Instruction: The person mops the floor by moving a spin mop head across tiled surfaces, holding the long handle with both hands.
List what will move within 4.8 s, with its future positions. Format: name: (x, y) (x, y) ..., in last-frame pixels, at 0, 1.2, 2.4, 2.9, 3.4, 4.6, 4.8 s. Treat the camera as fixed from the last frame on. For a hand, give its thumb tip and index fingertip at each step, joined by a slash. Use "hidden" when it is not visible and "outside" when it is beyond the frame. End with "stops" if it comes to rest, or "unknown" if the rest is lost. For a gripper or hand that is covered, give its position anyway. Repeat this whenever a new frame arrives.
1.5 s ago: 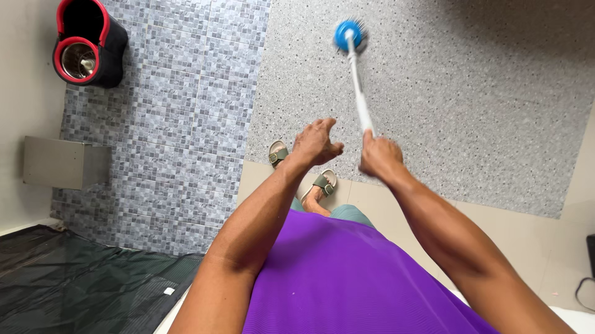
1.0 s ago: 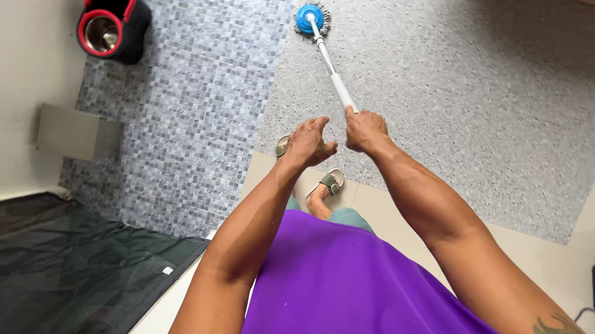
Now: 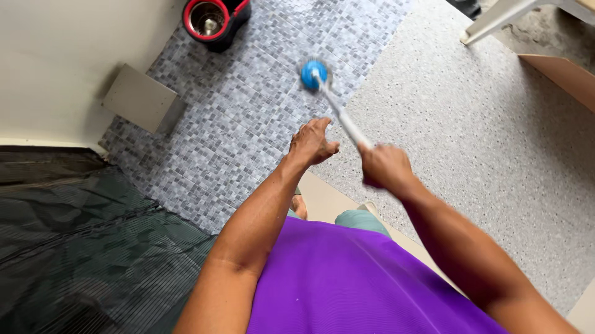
spin mop with blue head and white handle: (342, 117) outside outside outside outside outside outside
left hand: (337, 147)/(327, 122) (299, 18)/outside outside outside outside outside outside
right hand: (372, 161)/(368, 154) (335, 39)/(332, 30) outside unknown

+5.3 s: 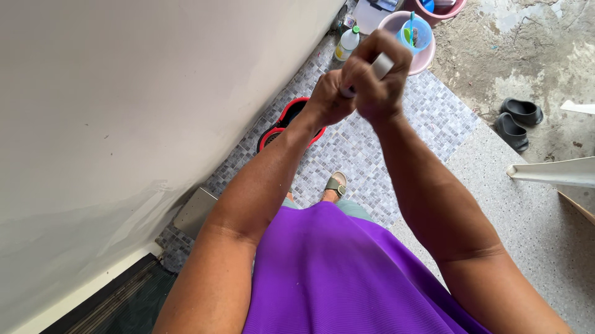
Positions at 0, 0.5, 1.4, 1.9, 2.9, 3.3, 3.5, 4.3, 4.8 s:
spin mop with blue head and white handle: (349, 90) (341, 83) (351, 98) (339, 103) (331, 100) (318, 108) (313, 121) (363, 86) (371, 86)
left hand: (361, 91)/(359, 91) (356, 90)/(353, 82) (356, 104)/(350, 94) (355, 108)/(347, 104) (342, 102)/(338, 92) (324, 123)/(321, 88) (316, 129)/(313, 96) (372, 88)/(365, 75) (409, 103)/(398, 87)
right hand: (358, 61)/(360, 66) (337, 65)/(348, 68) (340, 88)/(348, 78) (343, 74)/(346, 74) (337, 68)/(331, 57) (332, 88)/(324, 82) (330, 114)/(324, 110) (400, 33)/(389, 43) unknown

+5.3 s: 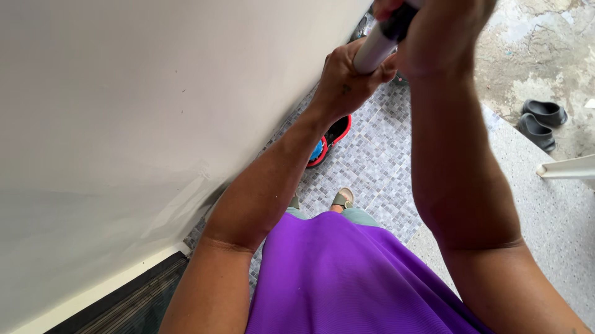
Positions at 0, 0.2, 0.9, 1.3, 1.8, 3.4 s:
spin mop with blue head and white handle: (370, 56) (349, 75) (337, 96) (334, 120) (325, 117) (365, 81)
left hand: (399, 64)/(388, 66) (377, 80)/(371, 81) (358, 102)/(356, 100) (349, 120)/(345, 108) (343, 135)/(333, 102) (386, 95)/(372, 97)
right hand: outside/(407, 9) outside/(370, 40) (357, 40)/(356, 65) (339, 100)/(338, 113) (346, 80)/(344, 94) unknown

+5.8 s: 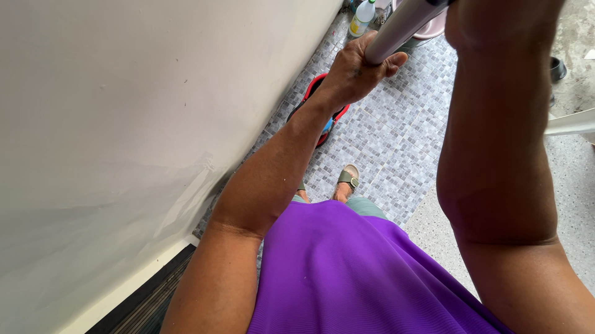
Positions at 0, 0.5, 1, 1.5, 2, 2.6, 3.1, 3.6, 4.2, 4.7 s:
spin mop with blue head and white handle: (383, 45) (379, 49) (365, 69) (343, 92) (335, 117) (337, 113) (336, 108) (332, 117) (329, 119) (334, 123)
left hand: (400, 57)/(400, 47) (391, 66)/(393, 53) (381, 79)/(374, 65) (357, 106)/(349, 96) (343, 126)/(340, 100) (348, 129)/(333, 86) (344, 131)/(328, 87) (340, 138)/(327, 94) (336, 136)/(324, 91) (332, 135)/(323, 91)

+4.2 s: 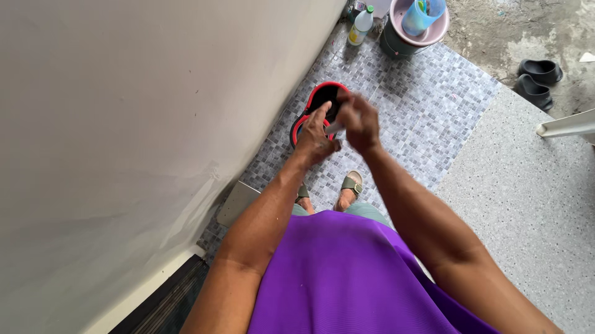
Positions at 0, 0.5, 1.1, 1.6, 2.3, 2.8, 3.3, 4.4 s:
spin mop with blue head and white handle: (333, 128) (337, 131) (349, 129) (359, 123) (345, 122) (351, 116) (347, 118) (339, 127)
left hand: (340, 144)/(327, 100) (336, 143)/(326, 101) (334, 134)/(325, 94) (332, 138)/(325, 97) (332, 138)/(329, 100) (328, 139)/(322, 101) (327, 139)/(324, 100) (351, 139)/(352, 113)
right hand: (345, 106)/(339, 97) (359, 118)/(353, 108) (400, 106)/(395, 90) (428, 77)/(421, 85) (386, 98)/(377, 81) (416, 67)/(422, 35) (381, 83)/(393, 49) (347, 107)/(349, 78)

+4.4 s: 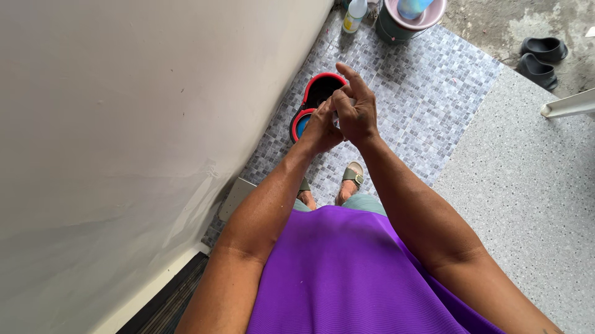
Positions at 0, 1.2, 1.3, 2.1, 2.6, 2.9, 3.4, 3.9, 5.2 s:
spin mop with blue head and white handle: (335, 117) (569, 154) (582, 179) (455, 254) (451, 227) (491, 240) (458, 207) (432, 236) (407, 224)
left hand: (347, 128)/(347, 101) (594, 175)/(587, 166) outside (457, 273)/(466, 268) (415, 266)/(430, 246) (430, 260)/(449, 233) (417, 260)/(430, 227) (412, 264)/(418, 230) (375, 255)/(389, 225)

